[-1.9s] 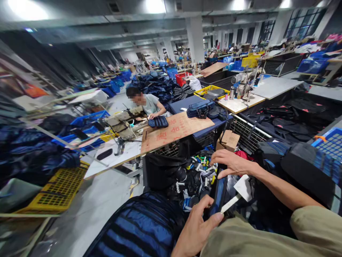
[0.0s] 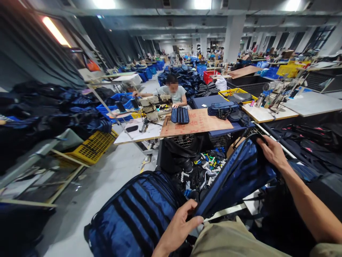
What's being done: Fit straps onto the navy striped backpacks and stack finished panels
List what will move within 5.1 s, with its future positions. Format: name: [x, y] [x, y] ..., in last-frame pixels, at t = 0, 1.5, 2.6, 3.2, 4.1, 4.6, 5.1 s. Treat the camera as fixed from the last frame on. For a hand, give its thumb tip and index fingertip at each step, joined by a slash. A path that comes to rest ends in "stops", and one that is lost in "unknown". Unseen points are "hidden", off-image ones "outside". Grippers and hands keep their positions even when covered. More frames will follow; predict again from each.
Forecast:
navy striped backpack panel: [238, 177] [210, 187] [126, 219] [135, 224] stops
navy striped backpack panel: [180, 115] [180, 115] [180, 115] [180, 115] [180, 115] [192, 169] [192, 161]
left hand: [202, 217]/[197, 217] [185, 201]/[182, 197] [77, 224]/[54, 227] [145, 228]/[139, 219] unknown
right hand: [258, 140]/[256, 141] [234, 157]/[227, 148] [152, 162]/[153, 159] [188, 188]/[190, 188] unknown

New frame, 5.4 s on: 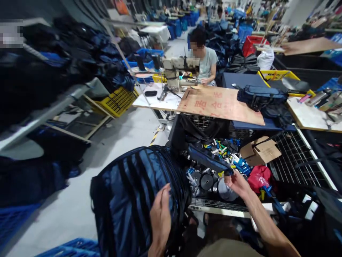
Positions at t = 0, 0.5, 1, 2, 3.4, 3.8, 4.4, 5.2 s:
navy striped backpack panel: [208, 160] [215, 176] [202, 165] [198, 178] [225, 170] [249, 160] [214, 166] [218, 166]
left hand: [166, 190]/[169, 184] [207, 187]/[203, 177] [234, 211]/[219, 189] [171, 169]/[173, 171] [233, 190]/[225, 176] [150, 188]/[142, 183] [256, 183]/[244, 180] [193, 184]/[198, 178]
right hand: [227, 169]/[230, 173] [245, 208]/[239, 195] [230, 194]/[237, 205] [233, 202]/[242, 206] [243, 166]/[241, 164] [278, 147]/[271, 151] [225, 209]/[226, 198] [256, 209]/[256, 199]

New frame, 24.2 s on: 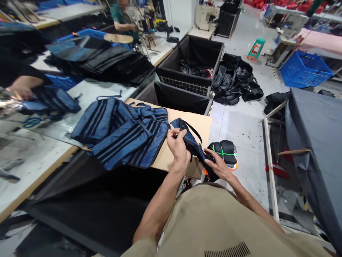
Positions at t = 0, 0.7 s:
left hand: [185, 131]/[177, 133] [173, 125]/[166, 124]
right hand: [205, 158]/[204, 149] [200, 150]/[203, 156]

